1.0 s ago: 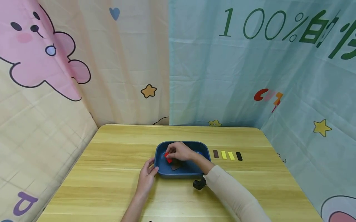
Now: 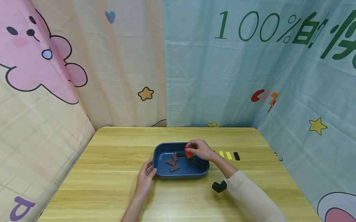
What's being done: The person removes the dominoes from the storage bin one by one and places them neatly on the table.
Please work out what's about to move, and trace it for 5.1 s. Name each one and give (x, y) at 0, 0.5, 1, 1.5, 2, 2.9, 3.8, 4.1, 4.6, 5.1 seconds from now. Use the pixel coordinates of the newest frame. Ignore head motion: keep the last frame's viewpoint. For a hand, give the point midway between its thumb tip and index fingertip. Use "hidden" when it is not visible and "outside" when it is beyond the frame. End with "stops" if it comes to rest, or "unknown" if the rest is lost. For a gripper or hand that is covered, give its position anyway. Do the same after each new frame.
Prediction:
red domino: (188, 153) (201, 151) (212, 155) (216, 168) stops
right hand: (184, 150) (199, 148) (210, 153) (214, 166) (215, 167) (206, 153) (174, 160) (170, 165) (172, 169) (173, 170)

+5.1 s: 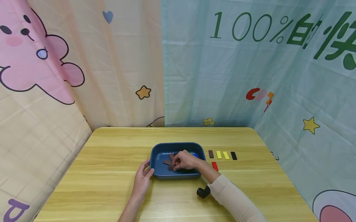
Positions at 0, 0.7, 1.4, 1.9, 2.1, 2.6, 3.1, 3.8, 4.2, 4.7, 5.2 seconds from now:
brown domino: (172, 167) (172, 158) (187, 149) (200, 147) (205, 149) (213, 152) (218, 158) (222, 166) stops
right hand: (172, 169) (171, 162) (186, 153) (199, 151) (204, 151) (212, 154) (218, 159) (222, 167) (222, 166) (217, 159) (205, 152)

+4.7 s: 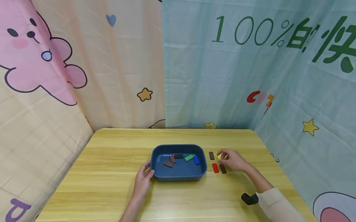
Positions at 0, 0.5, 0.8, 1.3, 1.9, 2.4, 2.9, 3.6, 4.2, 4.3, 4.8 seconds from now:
brown domino: (169, 164) (169, 164) (169, 164) (169, 164) (169, 164) (167, 164) (165, 164) (173, 156) (184, 153) (186, 152) (195, 149)
right hand: (217, 160) (206, 154) (199, 152) (185, 152) (168, 159) (163, 166) (165, 166) (171, 159) (184, 155) (186, 155) (194, 153)

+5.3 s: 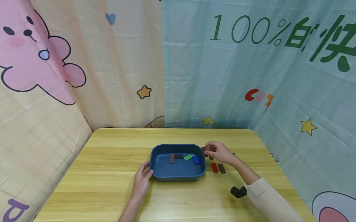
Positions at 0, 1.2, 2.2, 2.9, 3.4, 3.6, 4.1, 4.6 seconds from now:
brown domino: (204, 150) (228, 164) (230, 168) stops
right hand: (204, 152) (227, 166) (229, 167) (227, 161) (218, 155) (213, 154) (199, 151) (189, 151)

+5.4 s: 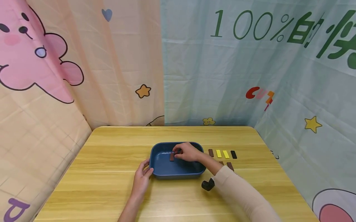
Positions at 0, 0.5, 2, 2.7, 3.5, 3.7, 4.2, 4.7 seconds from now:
brown domino: (172, 157) (172, 157) (173, 158) (183, 151) (204, 147) (210, 149) (225, 152) (238, 164)
right hand: (172, 155) (169, 156) (171, 162) (182, 153) (203, 149) (209, 150) (224, 154) (237, 164)

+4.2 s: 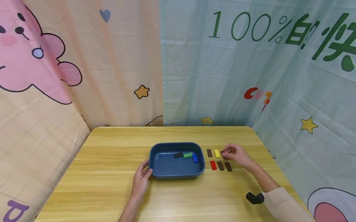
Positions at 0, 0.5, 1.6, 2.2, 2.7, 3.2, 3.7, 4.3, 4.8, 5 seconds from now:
brown domino: (224, 152) (236, 165) stops
black domino: (178, 155) (178, 155) (178, 155) (178, 155) (178, 155) (178, 155) (177, 156) (174, 154) (180, 150) (184, 149)
right hand: (223, 154) (235, 164) (218, 149) (198, 146) (183, 148) (175, 153) (173, 159) (171, 156) (176, 152) (180, 152)

